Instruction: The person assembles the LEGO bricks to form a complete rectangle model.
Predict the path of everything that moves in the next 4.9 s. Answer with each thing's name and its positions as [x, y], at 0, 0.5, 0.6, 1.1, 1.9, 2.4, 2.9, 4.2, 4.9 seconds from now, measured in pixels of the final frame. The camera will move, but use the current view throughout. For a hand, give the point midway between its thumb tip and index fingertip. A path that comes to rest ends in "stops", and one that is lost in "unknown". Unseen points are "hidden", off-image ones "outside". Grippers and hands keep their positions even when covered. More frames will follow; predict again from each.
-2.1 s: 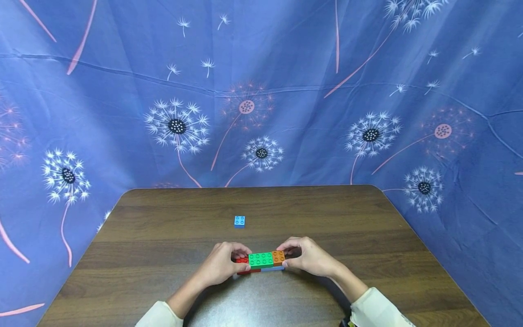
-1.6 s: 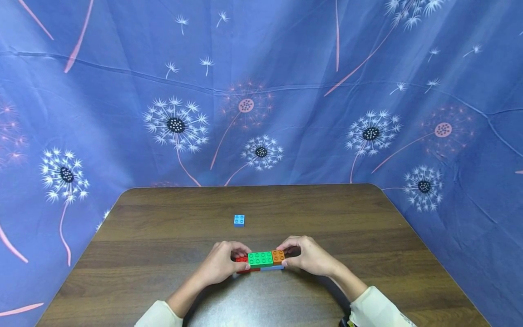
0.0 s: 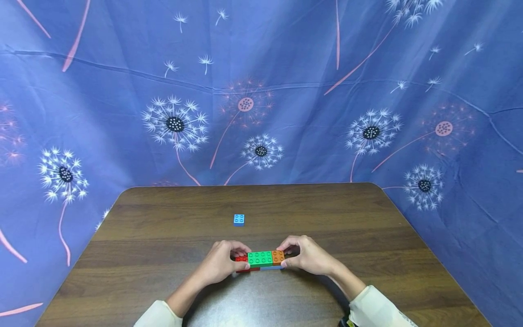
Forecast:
left hand: [255, 263] [252, 258] [250, 253] [241, 238] [239, 225] [238, 221] stops

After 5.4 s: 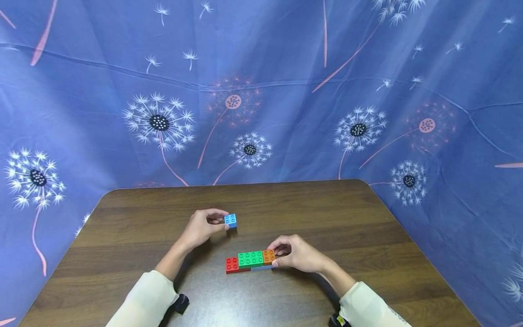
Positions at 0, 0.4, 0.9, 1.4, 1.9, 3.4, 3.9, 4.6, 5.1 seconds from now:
small blue square LEGO brick: [230, 221] [230, 228] [229, 236] [230, 247] [229, 255] [232, 259] stops
left hand: [232, 223] [231, 231] [231, 240] [232, 251] [230, 259] [234, 264] stops

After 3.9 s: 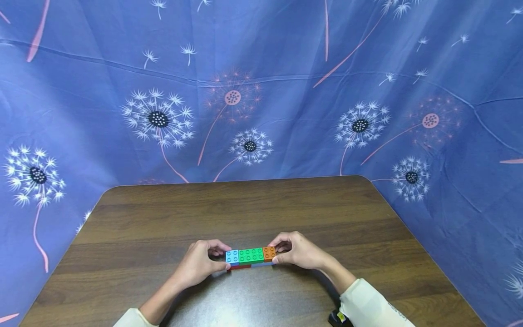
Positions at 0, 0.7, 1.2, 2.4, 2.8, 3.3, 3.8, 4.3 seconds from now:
small blue square LEGO brick: [232, 257] [233, 258] [233, 258] [231, 245] [232, 242] [232, 236] [233, 230] [233, 226]
multicolored LEGO brick assembly: [251, 258] [251, 258] [251, 257] [249, 247] [250, 244] [249, 239] [249, 232] [248, 229]
left hand: [234, 261] [234, 263] [235, 263] [233, 249] [234, 244] [234, 238] [235, 230] [234, 226]
right hand: [276, 259] [275, 259] [275, 259] [273, 244] [272, 238] [269, 233] [269, 227] [268, 223]

